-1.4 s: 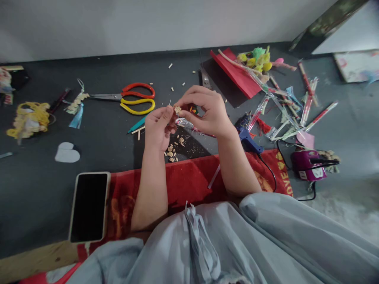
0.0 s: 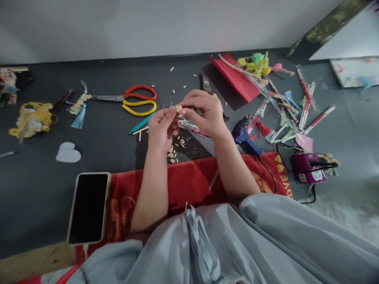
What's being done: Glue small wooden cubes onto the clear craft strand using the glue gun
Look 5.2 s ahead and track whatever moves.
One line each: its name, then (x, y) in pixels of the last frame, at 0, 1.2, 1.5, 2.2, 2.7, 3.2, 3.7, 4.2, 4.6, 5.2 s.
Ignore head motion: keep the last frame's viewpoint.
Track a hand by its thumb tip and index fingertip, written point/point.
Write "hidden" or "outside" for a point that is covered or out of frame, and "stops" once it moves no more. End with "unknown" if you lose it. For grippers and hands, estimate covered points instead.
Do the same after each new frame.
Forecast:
left hand: (176, 102)/(175, 117) (182, 113)/(181, 107) (182, 114)/(182, 110) (180, 114)/(182, 108) (181, 113)/(180, 112) (179, 113)/(183, 108) (181, 114)/(182, 112) (181, 113)/(182, 111) (180, 112)/(181, 112) (181, 112)/(182, 109)

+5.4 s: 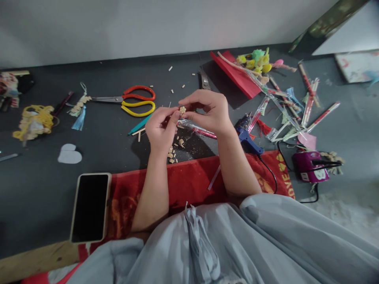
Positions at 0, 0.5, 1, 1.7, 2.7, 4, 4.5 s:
small wooden cube cluster: (182, 110) (182, 112) (182, 110) (181, 110) (181, 109) (178, 113) (158, 107)
left hand: (179, 112)/(180, 111) (177, 111)/(180, 114) (177, 110)/(180, 112) (182, 113)/(180, 115) (178, 113)/(179, 109) (182, 114)/(179, 116) (155, 104)/(154, 111)
right hand: (181, 115)/(178, 107) (178, 115)/(180, 112) (178, 117)/(179, 111) (181, 112)/(181, 111) (181, 113)/(178, 107) (178, 112)/(181, 114) (193, 95)/(192, 102)

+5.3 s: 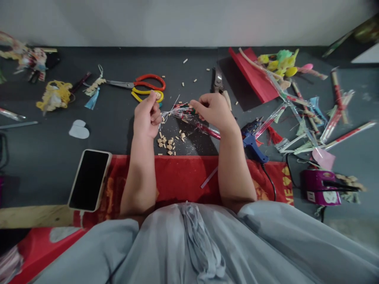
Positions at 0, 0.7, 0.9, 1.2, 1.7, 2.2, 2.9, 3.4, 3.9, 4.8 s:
small wooden cube cluster: (158, 95) (178, 112) (178, 109) (185, 109) (188, 101) (182, 103) (180, 103) (180, 102) (179, 102) (129, 87)
left hand: (153, 84)/(158, 100) (183, 106)/(175, 118) (182, 104)/(173, 120) (157, 89)/(157, 108) (142, 95)/(144, 93) (178, 101)/(178, 105) (180, 102)/(179, 104) (179, 103)/(178, 101) (178, 103)/(179, 102) (131, 97)/(127, 92)
right hand: (191, 103)/(197, 113) (177, 116)/(176, 113) (178, 113)/(177, 112) (184, 111)/(182, 110) (186, 105)/(187, 100) (181, 106)/(179, 100) (179, 107)/(177, 103) (178, 105)/(179, 100) (177, 104)/(178, 103) (177, 131)/(168, 130)

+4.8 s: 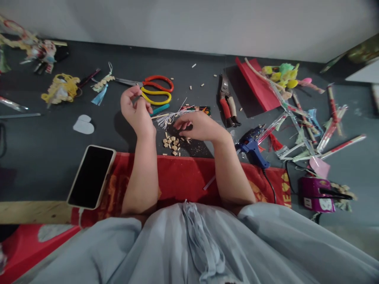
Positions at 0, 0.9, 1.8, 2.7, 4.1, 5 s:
left hand: (141, 95)/(137, 90) (187, 109)/(191, 97) (158, 93)/(157, 93) (161, 110)/(162, 107) (159, 108)/(163, 106) (160, 107)/(165, 106)
right hand: (184, 132)/(175, 130) (192, 115)/(179, 114) (212, 103)/(209, 105) (194, 115)/(190, 117) (175, 121)/(172, 121) (177, 123)/(174, 124)

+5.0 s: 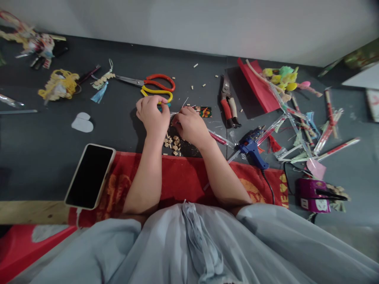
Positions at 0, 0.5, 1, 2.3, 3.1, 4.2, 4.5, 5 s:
left hand: (162, 106)/(167, 105) (175, 99)/(176, 94) (186, 105)/(184, 106) (185, 101)/(180, 111) (180, 103)/(178, 110) (181, 103)/(185, 108) (183, 104)/(185, 111) (193, 102)/(187, 111)
right hand: (178, 123)/(175, 124) (182, 106)/(180, 108) (185, 101)/(185, 103) (184, 104)/(185, 105) (180, 110)/(181, 105) (200, 108)/(202, 114) (194, 112)/(190, 106) (192, 110)/(188, 107)

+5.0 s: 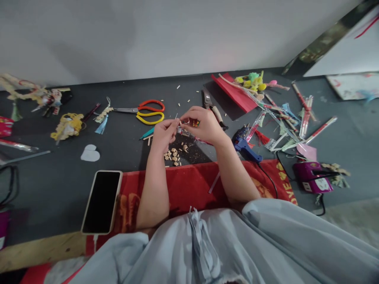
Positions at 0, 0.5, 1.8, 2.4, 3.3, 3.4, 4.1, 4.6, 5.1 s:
blue hot glue gun: (242, 144) hidden (239, 119) (217, 121) (213, 124) stops
left hand: (182, 119)/(179, 126) (188, 124)/(184, 126) (181, 117)/(179, 121) (177, 116)/(176, 120) (183, 117)/(180, 123) stops
right hand: (183, 125)/(179, 124) (211, 130)/(208, 125) (235, 132)/(228, 132) (215, 129)/(207, 137) (212, 131)/(204, 140) stops

